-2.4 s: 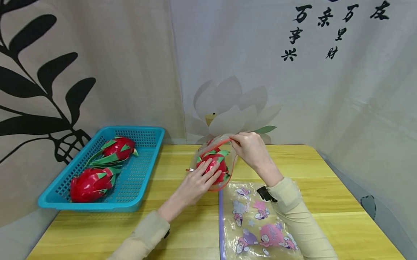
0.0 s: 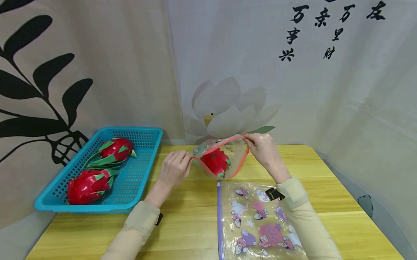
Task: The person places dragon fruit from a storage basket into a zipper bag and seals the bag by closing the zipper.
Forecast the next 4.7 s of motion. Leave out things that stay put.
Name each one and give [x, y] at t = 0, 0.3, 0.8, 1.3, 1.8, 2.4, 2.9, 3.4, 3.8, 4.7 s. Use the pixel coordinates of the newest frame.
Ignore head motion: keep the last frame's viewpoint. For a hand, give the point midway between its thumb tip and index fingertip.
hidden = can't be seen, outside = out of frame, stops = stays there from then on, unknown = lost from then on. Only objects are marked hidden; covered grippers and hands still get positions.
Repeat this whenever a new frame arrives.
clear bag with red zipper: [221, 156] [218, 159] [218, 162] [218, 158] [218, 156] [220, 157] [219, 166] [219, 168] [220, 168] [222, 172]
red dragon fruit: [216, 162] [215, 164] [216, 167] [217, 160] [220, 159] [221, 161] [224, 171] [226, 175] [231, 176] [230, 183]
left hand: [188, 157] [189, 159] [190, 160] [184, 157] [183, 159] [184, 164] [183, 181] [183, 187] [186, 189] [184, 186]
right hand: [239, 138] [235, 149] [232, 163] [239, 156] [248, 154] [251, 157] [251, 173] [242, 179] [202, 188] [189, 187]

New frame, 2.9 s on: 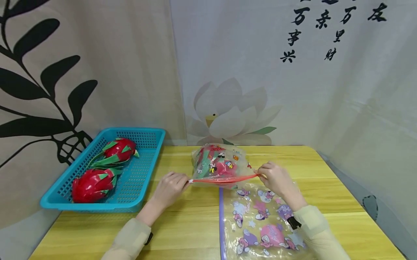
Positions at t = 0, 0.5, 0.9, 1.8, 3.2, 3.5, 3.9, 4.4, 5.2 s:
red dragon fruit: [225, 171] [227, 175] [233, 176] [232, 183] [227, 171] [226, 171] [228, 170] [231, 172] [231, 172]
left hand: [185, 180] [185, 186] [187, 188] [186, 185] [178, 181] [176, 182] [179, 180] [187, 188] [155, 173]
right hand: [252, 174] [243, 179] [204, 187] [191, 186] [233, 183] [252, 180] [257, 170] [260, 174] [213, 181]

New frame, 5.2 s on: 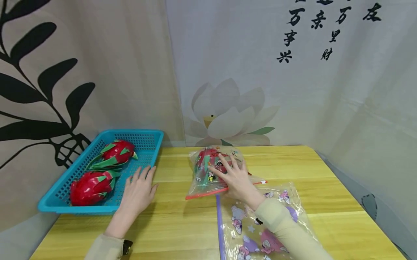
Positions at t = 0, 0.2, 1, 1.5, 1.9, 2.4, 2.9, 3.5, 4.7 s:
clear bag with red zipper: [218, 172] [218, 172] [222, 166] [239, 162] [263, 159] [291, 160] [303, 161] [309, 165] [309, 165]
clear bag with purple zipper: [257, 226] [257, 226] [257, 226] [257, 226] [257, 226] [257, 226] [257, 226] [257, 226] [238, 204]
red dragon fruit: [229, 173] [229, 173] [234, 162] [252, 156] [275, 156] [302, 158] [313, 159] [316, 163] [316, 163]
right hand: [211, 181] [211, 179] [220, 168] [240, 163] [267, 162] [296, 166] [305, 171] [252, 186] [202, 224]

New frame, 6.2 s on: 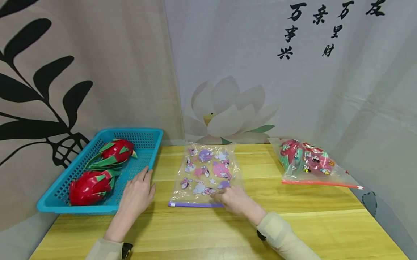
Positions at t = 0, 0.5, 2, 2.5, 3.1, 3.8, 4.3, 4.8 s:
clear bag with purple zipper: [207, 176] [206, 175] [209, 164] [206, 163] [209, 169] stops
left hand: [150, 177] [150, 176] [198, 187] [193, 177] [195, 196] [196, 190] [198, 192] [193, 185]
right hand: [210, 200] [213, 206] [221, 166] [219, 173] [228, 151] stops

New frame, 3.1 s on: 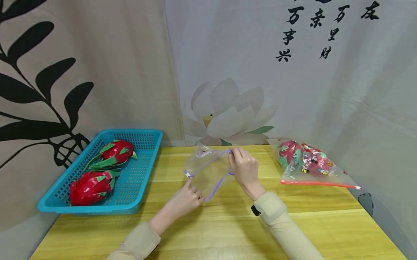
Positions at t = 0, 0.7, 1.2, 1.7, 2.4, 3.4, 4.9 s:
left hand: [195, 197] [196, 190] [198, 192] [193, 185] stops

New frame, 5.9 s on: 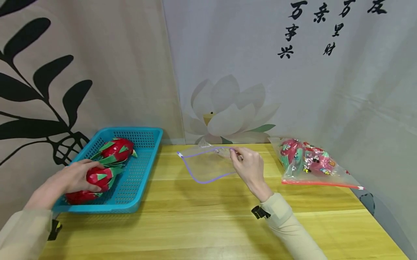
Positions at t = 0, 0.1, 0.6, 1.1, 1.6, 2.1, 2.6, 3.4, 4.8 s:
red dragon fruit: [90, 183] [90, 182] [98, 176] [112, 168] [136, 172] [166, 177] [184, 175] [191, 176] [197, 174]
left hand: [100, 180] [100, 179] [105, 172] [119, 171] [143, 179] [169, 188] [184, 188] [193, 188] [201, 185]
right hand: [227, 150] [227, 150] [227, 150] [227, 150] [226, 149] [226, 149] [223, 151] [218, 154] [214, 155]

